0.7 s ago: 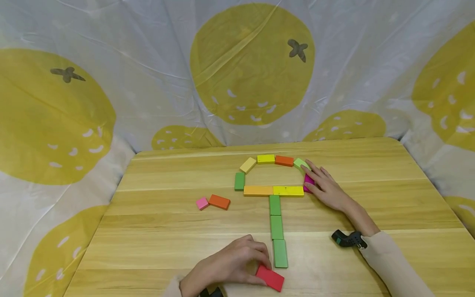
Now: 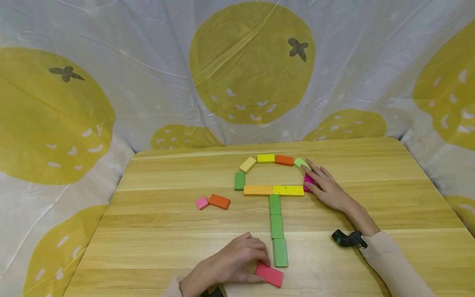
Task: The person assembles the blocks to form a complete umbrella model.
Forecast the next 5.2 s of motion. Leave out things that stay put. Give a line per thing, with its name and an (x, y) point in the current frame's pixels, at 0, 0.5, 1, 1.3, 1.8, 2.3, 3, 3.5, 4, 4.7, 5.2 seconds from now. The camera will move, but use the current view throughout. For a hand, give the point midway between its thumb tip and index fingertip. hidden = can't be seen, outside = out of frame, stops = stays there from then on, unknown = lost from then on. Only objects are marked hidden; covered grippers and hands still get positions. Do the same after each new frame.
orange rectangular block: (219, 201) (219, 201) (219, 201) (219, 201) (219, 201) (219, 201) (219, 201) (219, 201) (219, 201) (224, 214) (233, 245)
left hand: (262, 277) (267, 266) (278, 256) (277, 255) (276, 256) (279, 273) (277, 274) (238, 226) (212, 204) (216, 215) (225, 246)

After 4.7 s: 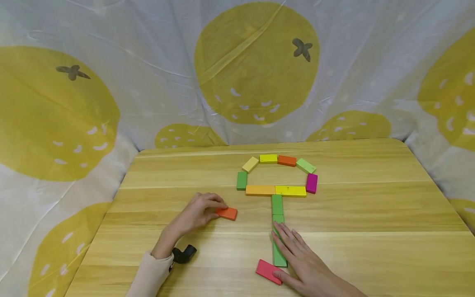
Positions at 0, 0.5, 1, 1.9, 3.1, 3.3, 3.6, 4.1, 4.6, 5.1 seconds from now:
orange rectangular block: (226, 213) (235, 244) (241, 253) (247, 257) stops
small pink square block: (205, 202) (205, 202) (205, 202) (205, 202) (205, 202) (205, 202) (205, 202) (211, 207) (222, 218) (225, 223)
left hand: (219, 214) (227, 245) (234, 253) (241, 255) (197, 205) (199, 205) (200, 205) (207, 208) (218, 219) (220, 224)

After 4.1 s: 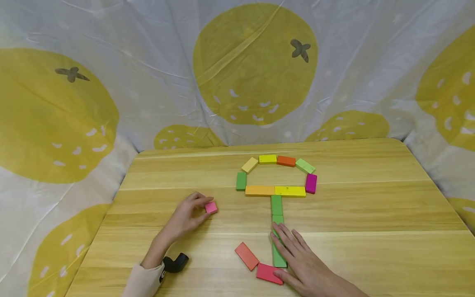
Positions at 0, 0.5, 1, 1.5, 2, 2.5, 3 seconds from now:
small pink square block: (211, 208) (221, 218) (224, 224) (231, 233) (234, 235) stops
left hand: (207, 208) (217, 220) (220, 225) (226, 231) (230, 235) stops

